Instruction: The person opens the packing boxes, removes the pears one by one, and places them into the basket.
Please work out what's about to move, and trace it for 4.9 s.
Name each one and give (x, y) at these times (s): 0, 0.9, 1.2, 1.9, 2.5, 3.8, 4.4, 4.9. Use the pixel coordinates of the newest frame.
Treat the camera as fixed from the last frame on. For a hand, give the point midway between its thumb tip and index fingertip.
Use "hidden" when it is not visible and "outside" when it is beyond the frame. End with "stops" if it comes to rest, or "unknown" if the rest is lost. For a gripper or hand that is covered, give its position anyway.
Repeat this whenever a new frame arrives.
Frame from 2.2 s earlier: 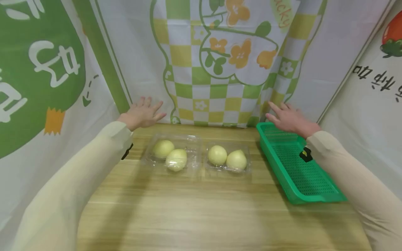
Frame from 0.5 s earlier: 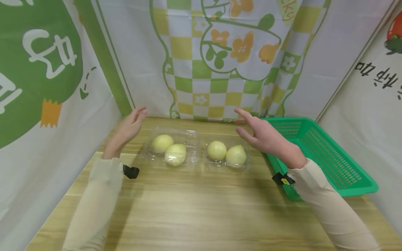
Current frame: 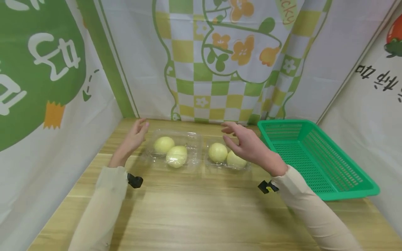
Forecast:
left hand: (143, 121) (144, 129) (144, 131) (146, 136) (146, 138) (146, 142) (146, 145) (144, 146)
right hand: (216, 131) (195, 153) (188, 157) (180, 157) (179, 159) (181, 163) (181, 163) (181, 158)

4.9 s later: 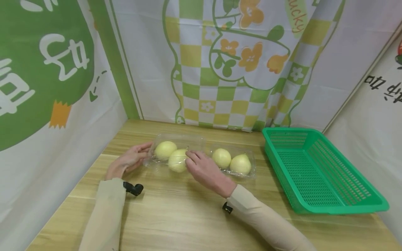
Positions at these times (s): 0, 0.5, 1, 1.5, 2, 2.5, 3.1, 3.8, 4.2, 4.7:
right hand: (185, 162) (188, 162) (187, 160) (189, 161) (189, 161) (191, 158) (184, 158) (174, 159) (171, 157) (173, 153)

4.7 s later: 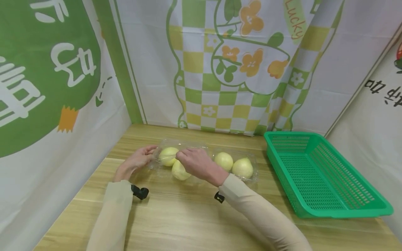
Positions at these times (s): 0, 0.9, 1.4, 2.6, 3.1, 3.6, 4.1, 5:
right hand: (176, 156) (173, 154) (168, 159) (167, 156) (167, 155) (172, 138) (173, 133) (186, 120)

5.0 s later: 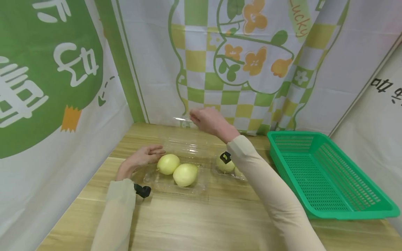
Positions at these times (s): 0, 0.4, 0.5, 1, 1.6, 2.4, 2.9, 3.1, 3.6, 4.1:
right hand: (188, 120) (197, 117) (198, 117) (204, 120) (216, 121) (218, 122) (198, 140) (186, 143) (167, 153) (157, 163)

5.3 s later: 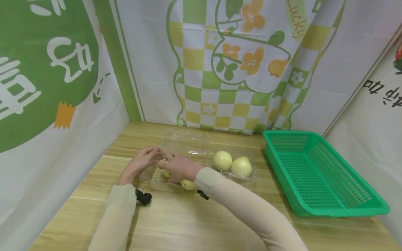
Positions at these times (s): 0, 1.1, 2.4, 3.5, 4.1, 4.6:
pale yellow pear: (168, 171) (181, 145) (246, 121) (289, 136) (295, 144) (299, 152)
right hand: (158, 174) (170, 146) (233, 121) (275, 136) (282, 144) (286, 151)

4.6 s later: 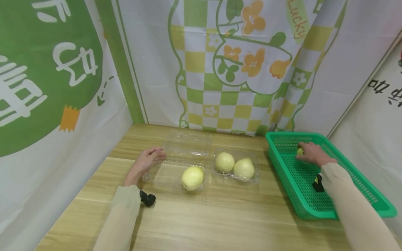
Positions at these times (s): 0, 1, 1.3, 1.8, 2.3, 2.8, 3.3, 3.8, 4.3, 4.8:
right hand: (289, 152) (289, 151) (286, 148) (283, 143) (271, 137) (253, 138) (234, 146) (207, 153) (180, 162) (173, 168)

